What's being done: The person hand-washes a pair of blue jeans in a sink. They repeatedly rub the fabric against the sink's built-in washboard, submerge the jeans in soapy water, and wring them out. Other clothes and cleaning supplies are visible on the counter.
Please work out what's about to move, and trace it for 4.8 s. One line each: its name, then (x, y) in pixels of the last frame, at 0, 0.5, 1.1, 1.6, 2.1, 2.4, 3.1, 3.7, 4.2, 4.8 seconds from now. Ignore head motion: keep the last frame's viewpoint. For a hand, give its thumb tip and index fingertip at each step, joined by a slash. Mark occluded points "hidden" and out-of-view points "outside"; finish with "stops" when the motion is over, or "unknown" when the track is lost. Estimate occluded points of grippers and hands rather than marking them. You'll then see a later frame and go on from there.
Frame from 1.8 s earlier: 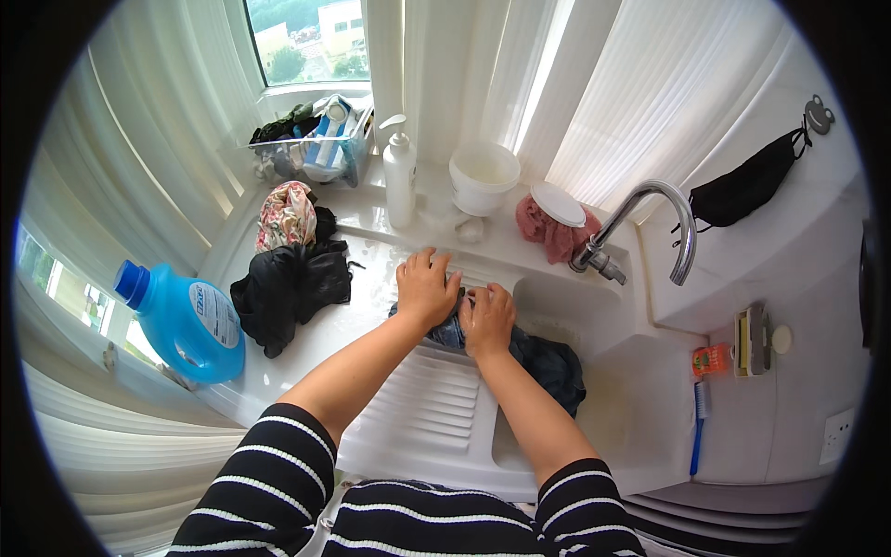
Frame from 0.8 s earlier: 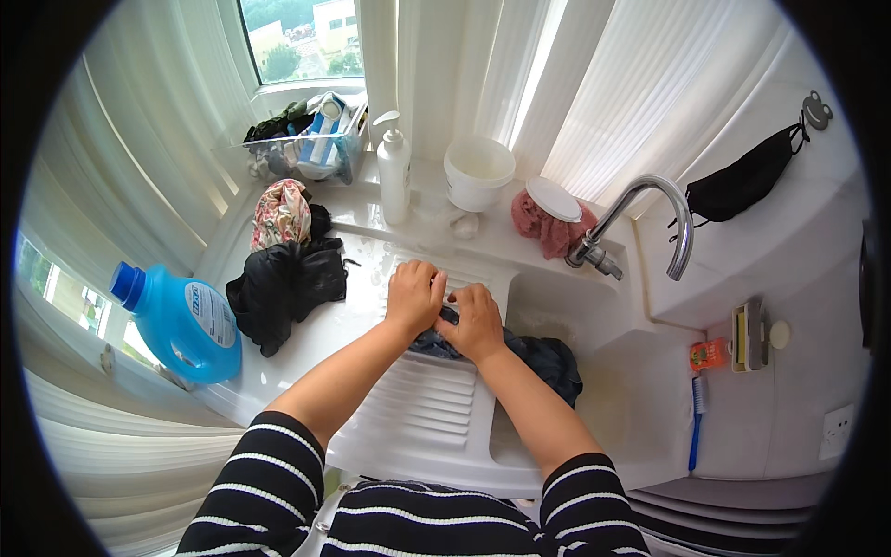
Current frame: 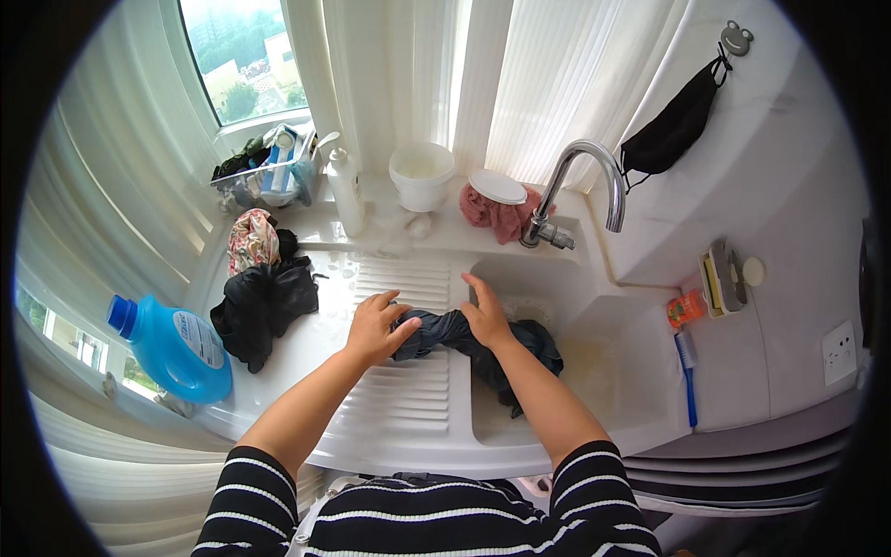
blue jeans: (471, 341) (473, 339) (566, 340) (446, 314) (425, 336) (434, 358) (434, 331) (433, 330) (430, 337) (441, 342)
left hand: (414, 322)/(407, 309) (429, 351)/(418, 324) (516, 346)/(498, 288) (444, 258)/(455, 243) (386, 272)/(371, 261) (413, 384)/(402, 375) (413, 270)/(397, 249) (416, 293)/(399, 292) (411, 291)/(399, 286) (418, 355)/(406, 340)
right hand: (463, 304)/(465, 275) (494, 351)/(498, 333) (582, 307)/(576, 305) (442, 250)/(456, 229) (418, 310)/(446, 287) (421, 413)/(445, 357) (406, 301)/(423, 276) (405, 331)/(420, 302) (404, 327)/(414, 300) (417, 386)/(425, 350)

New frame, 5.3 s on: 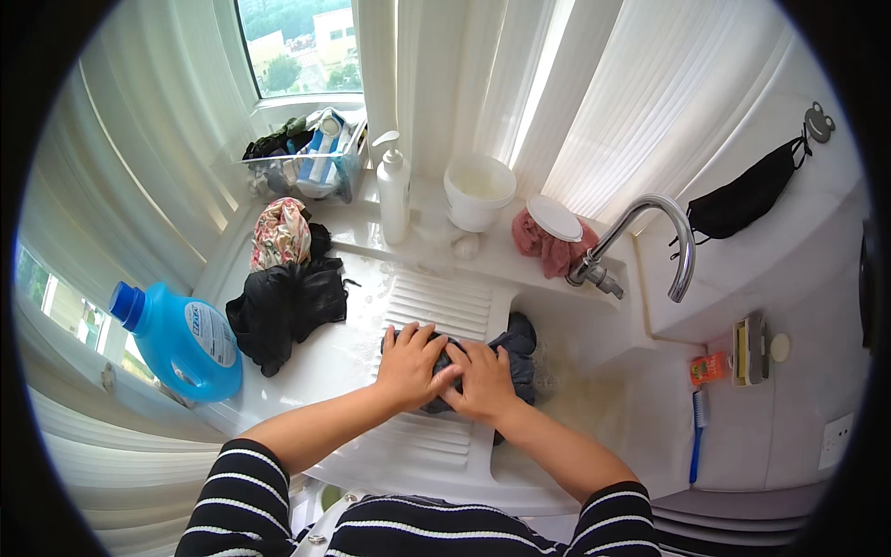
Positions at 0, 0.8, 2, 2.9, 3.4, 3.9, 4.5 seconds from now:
blue jeans: (476, 368) (483, 359) (477, 354) (487, 366) (500, 378) (502, 385) (487, 363)
left hand: (459, 370)/(442, 338) (451, 325)/(435, 328) (455, 304)/(442, 298) (455, 336)/(443, 341) (457, 397)/(444, 382) (451, 432)/(446, 411) (460, 371)/(428, 353)
right hand: (440, 387)/(448, 345) (437, 359)/(456, 336) (448, 334)/(464, 314) (451, 364)/(460, 347) (443, 405)/(453, 386) (450, 441)/(454, 409) (497, 394)/(521, 362)

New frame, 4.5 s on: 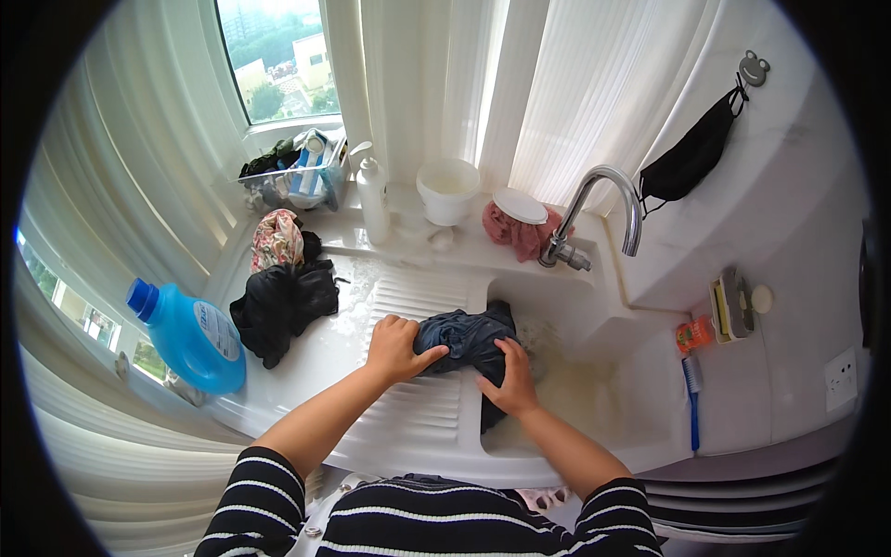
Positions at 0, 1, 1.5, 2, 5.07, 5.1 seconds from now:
blue jeans: (468, 343) (459, 370) (490, 318) (458, 327) (450, 339) (450, 340)
left hand: (443, 351)/(412, 338) (488, 332)/(479, 333) (437, 297)/(433, 280) (422, 278)/(403, 251) (422, 295)/(413, 279) (421, 291)/(413, 269)
right hand: (481, 373)/(499, 339) (502, 358)/(488, 338) (600, 375)/(601, 351) (468, 302)/(487, 284) (436, 318)/(447, 290) (437, 313)/(450, 286)

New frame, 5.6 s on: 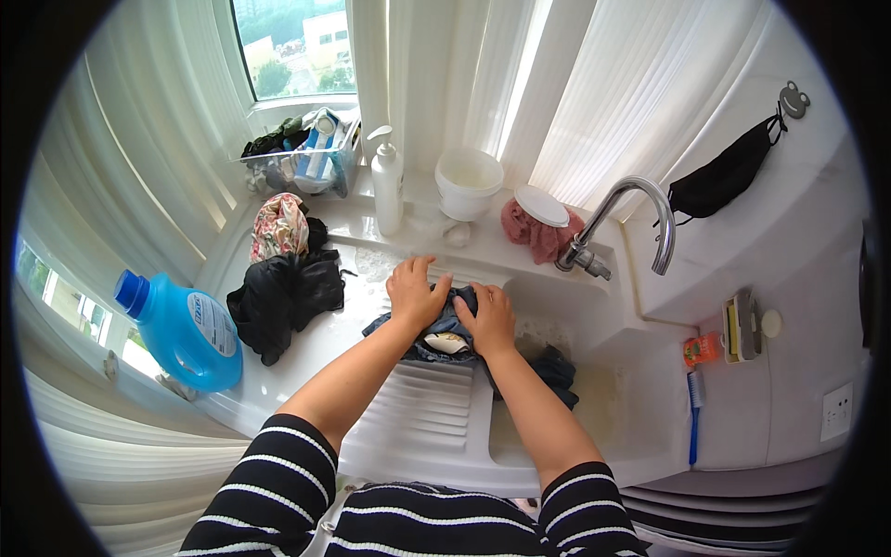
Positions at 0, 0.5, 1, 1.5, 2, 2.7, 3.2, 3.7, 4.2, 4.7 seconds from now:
blue jeans: (464, 341) (463, 350) (479, 371) (481, 375) (480, 375) (460, 367) (480, 355) (452, 343) (462, 336) (443, 358)
left hand: (444, 275)/(430, 259) (441, 289)/(432, 284) (448, 351)/(435, 341) (444, 373)/(431, 358) (435, 403)/(434, 361) (444, 363)/(423, 313) (436, 318)/(442, 333) (372, 309)/(393, 308) (428, 372)/(417, 336) (395, 350)/(394, 340)
right hand: (451, 303)/(475, 283) (446, 310)/(458, 299) (431, 375)/(440, 346) (426, 388)/(441, 359) (433, 404)/(439, 360) (487, 335)/(496, 311) (488, 388)/(510, 349) (473, 330)/(473, 311) (446, 364)/(455, 349) (455, 321)/(454, 275)

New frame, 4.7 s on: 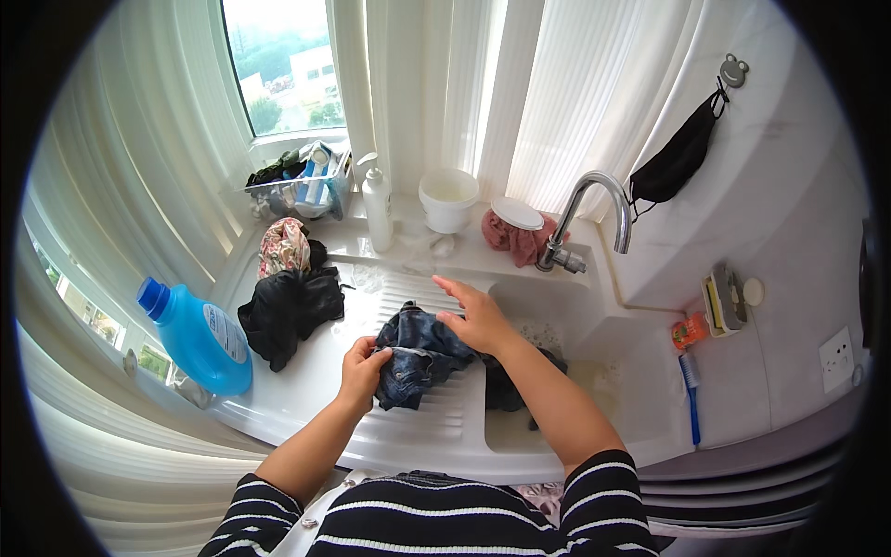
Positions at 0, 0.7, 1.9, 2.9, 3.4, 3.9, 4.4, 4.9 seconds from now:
blue jeans: (434, 355) (450, 336) (431, 372) stops
left hand: (390, 350)/(389, 341) (379, 316)/(373, 297) (429, 287)/(419, 281) (428, 289)/(413, 281) (429, 288)/(419, 288) (436, 285)/(426, 286) (437, 290)/(427, 287) (433, 300)/(423, 297)
right hand: (442, 318)/(438, 277) (520, 307)/(520, 304) (438, 303)/(449, 289) (438, 309)/(451, 299) (431, 319)/(445, 297) (441, 293)/(450, 292) (435, 309)/(442, 302) (432, 314)/(438, 304)

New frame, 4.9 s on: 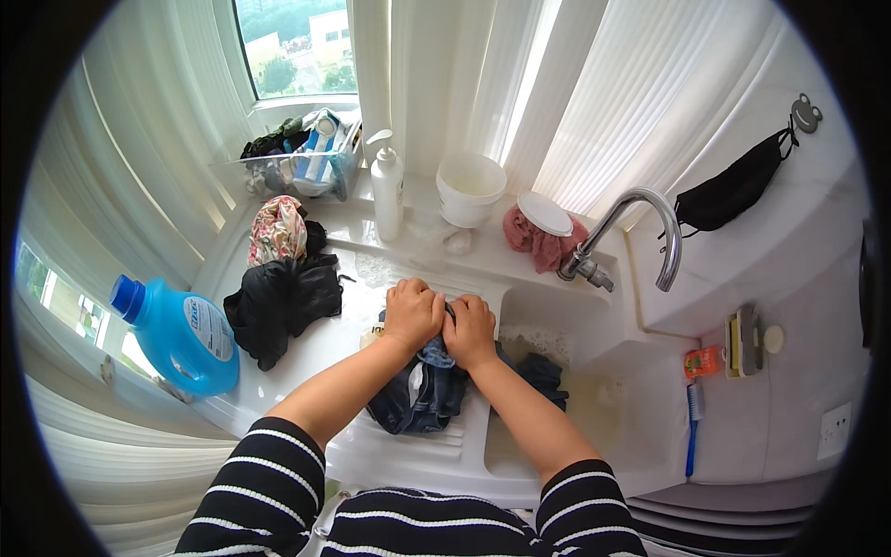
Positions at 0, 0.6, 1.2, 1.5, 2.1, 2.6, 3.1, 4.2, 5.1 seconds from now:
blue jeans: (440, 376) (446, 369) (442, 363) (466, 396) (453, 392) (467, 410) (469, 409) (490, 361) (488, 373)
left hand: (444, 302)/(433, 296) (454, 287)/(442, 284) (441, 290)/(427, 290) (440, 402)/(429, 379) (437, 359)/(425, 348) (445, 391)/(429, 380) (432, 421)/(431, 391) (390, 376)/(388, 362) (428, 345)/(421, 333)
right hand: (441, 317)/(449, 305) (448, 298)/(462, 284) (442, 308)/(451, 290) (427, 405)/(436, 381) (429, 367)/(440, 345) (437, 406)/(446, 380) (433, 420)/(438, 389) (576, 358)/(568, 338) (564, 360)/(562, 357)

